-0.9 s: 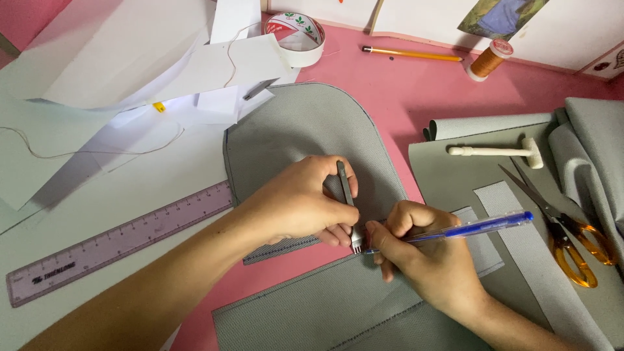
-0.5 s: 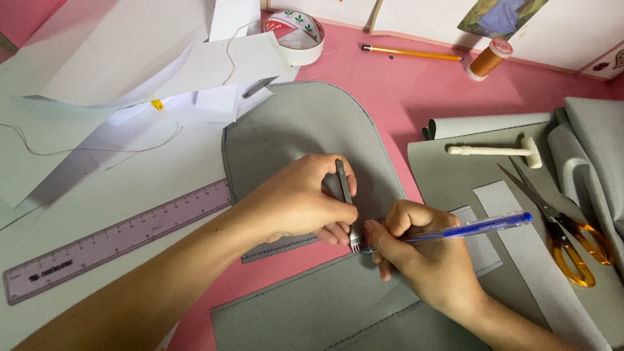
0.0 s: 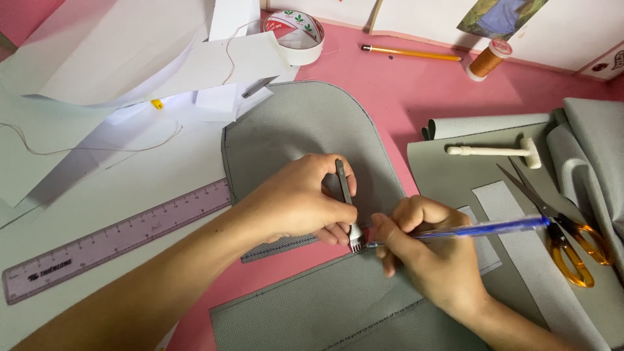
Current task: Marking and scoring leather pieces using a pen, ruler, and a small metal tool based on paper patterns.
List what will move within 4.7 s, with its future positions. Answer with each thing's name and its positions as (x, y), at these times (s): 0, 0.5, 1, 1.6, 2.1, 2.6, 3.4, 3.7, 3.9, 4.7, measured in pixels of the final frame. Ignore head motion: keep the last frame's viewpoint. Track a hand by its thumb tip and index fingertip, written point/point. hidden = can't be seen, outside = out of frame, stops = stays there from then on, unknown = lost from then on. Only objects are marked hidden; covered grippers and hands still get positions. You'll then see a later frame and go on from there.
blue ballpoint pen: (460, 231) (445, 232) (444, 231) (442, 235) (442, 233) (459, 234) (477, 240) (468, 230) (465, 226) (467, 231)
gray leather panel with stitched rectangular strip: (364, 305) (364, 305) (364, 305) (364, 305) (364, 305) (370, 305) (372, 293) stops
left hand: (349, 213)/(353, 197) (350, 213)/(352, 198) (351, 212)/(353, 197) (349, 213)/(351, 197) (352, 213)/(352, 197) (360, 207)/(355, 191) (367, 217)/(357, 193) (360, 214)/(358, 193) (360, 213)/(358, 194) (357, 206)/(354, 192)
right hand: (376, 219)/(410, 244) (361, 227)/(397, 251) (362, 226)/(393, 253) (358, 232)/(390, 255) (359, 230)/(393, 254) (419, 181)/(418, 205) (420, 175)/(417, 194) (452, 176)/(396, 214) (374, 212)/(398, 226) (388, 206)/(421, 236)

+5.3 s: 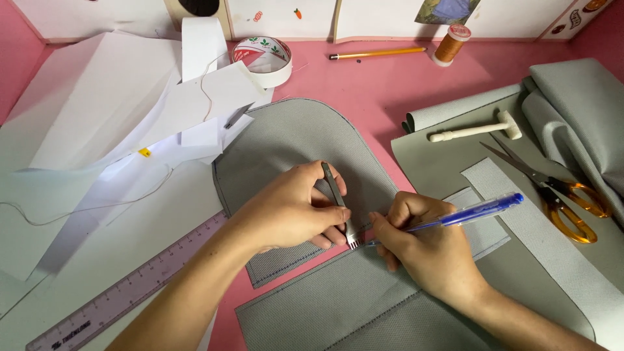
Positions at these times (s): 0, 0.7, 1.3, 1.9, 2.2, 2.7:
right hand: (370, 216)/(404, 241) (371, 219)/(407, 240) (365, 218)/(394, 244) stops

